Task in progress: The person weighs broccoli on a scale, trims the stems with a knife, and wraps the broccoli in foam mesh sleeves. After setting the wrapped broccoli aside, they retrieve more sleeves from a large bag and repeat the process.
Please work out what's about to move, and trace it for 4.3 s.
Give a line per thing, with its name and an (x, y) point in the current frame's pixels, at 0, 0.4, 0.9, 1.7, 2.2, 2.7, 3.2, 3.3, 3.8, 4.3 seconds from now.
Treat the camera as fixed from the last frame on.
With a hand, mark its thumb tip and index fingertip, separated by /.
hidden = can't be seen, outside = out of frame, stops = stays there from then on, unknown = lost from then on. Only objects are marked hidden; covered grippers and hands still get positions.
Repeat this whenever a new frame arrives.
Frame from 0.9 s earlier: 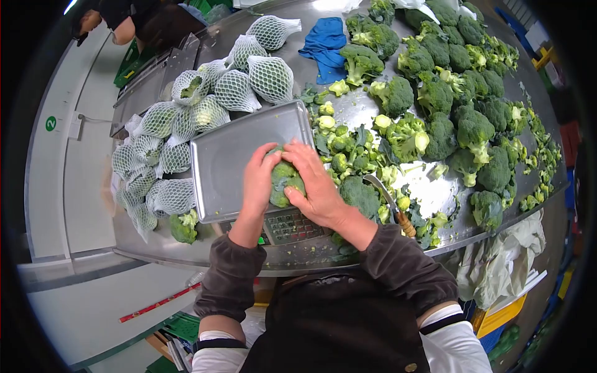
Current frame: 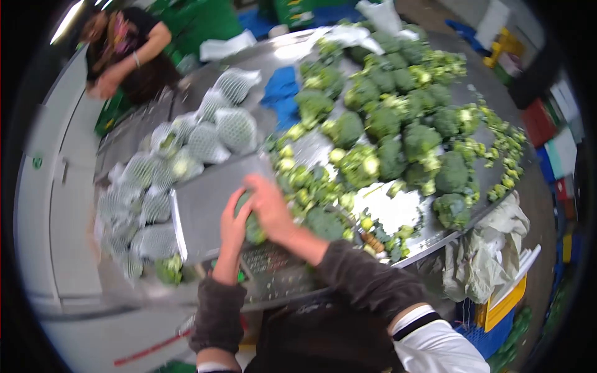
broccoli head: (253, 220) (231, 229) (235, 225) stops
large bunch of white foam sleeves: hidden hidden hidden (499, 248) (499, 248) (473, 249) (481, 248) (476, 249) (473, 260) (478, 258)
left hand: (250, 203)/(244, 190) (225, 208)/(224, 195) (209, 210)/(205, 198) (482, 269)/(483, 261) (488, 257)/(480, 250) (488, 239)/(476, 237) (475, 251)/(470, 236) (468, 252)/(464, 236) (466, 249)/(466, 235) (478, 250)/(471, 242)
right hand: (255, 199)/(251, 180) (225, 216)/(226, 203) (342, 257)/(344, 243) (496, 256)/(496, 254) (487, 266)/(485, 264) (470, 253)/(474, 254) (476, 249)/(486, 252) (473, 250)/(482, 255) (476, 270)/(478, 271) (492, 259)/(498, 258)

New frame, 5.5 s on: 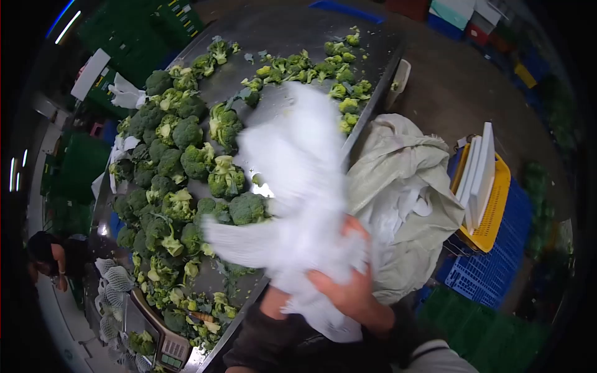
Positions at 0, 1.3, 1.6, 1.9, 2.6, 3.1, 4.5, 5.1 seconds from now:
broccoli head: (140, 343) (140, 343) (140, 343) (140, 343) (140, 343) (140, 343) (140, 343) (155, 364)
large bunch of white foam sleeves: (298, 196) (192, 159) stops
white foam mesh sleeve: hidden (177, 251) (170, 265) (161, 284) (177, 350) (178, 356) (146, 351) (157, 368)
left hand: (292, 263)/(300, 228) (208, 254)/(203, 248) (199, 270)/(194, 265) (188, 294)/(184, 286) (183, 361)/(194, 362) (165, 358)/(173, 349) (147, 356)/(148, 350) (159, 368)/(153, 358)
right hand: (312, 275)/(347, 221) (353, 186)/(344, 183) (359, 197)/(355, 193) (391, 237)/(392, 225) (145, 346)/(126, 321) (151, 326)/(150, 320) (131, 343)/(127, 339) (149, 360)/(155, 364)

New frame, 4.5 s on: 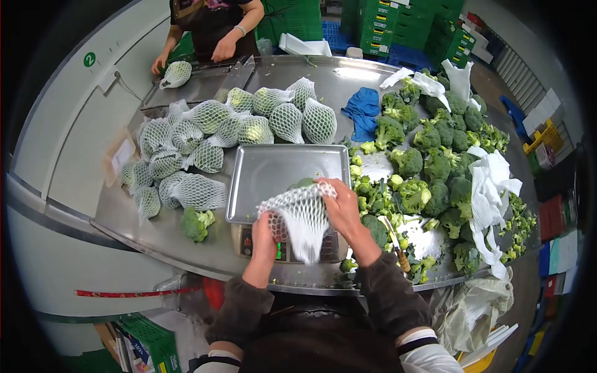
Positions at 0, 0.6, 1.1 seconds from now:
broccoli head: (303, 193) (308, 246) (319, 231)
white foam mesh sleeve: (300, 216) (306, 253) (319, 241)
left hand: (265, 213)/(273, 209) (280, 247)/(303, 235) (279, 212)/(302, 204)
right hand: (324, 194)/(321, 184) (350, 245)/(342, 254) (356, 228)/(329, 225)

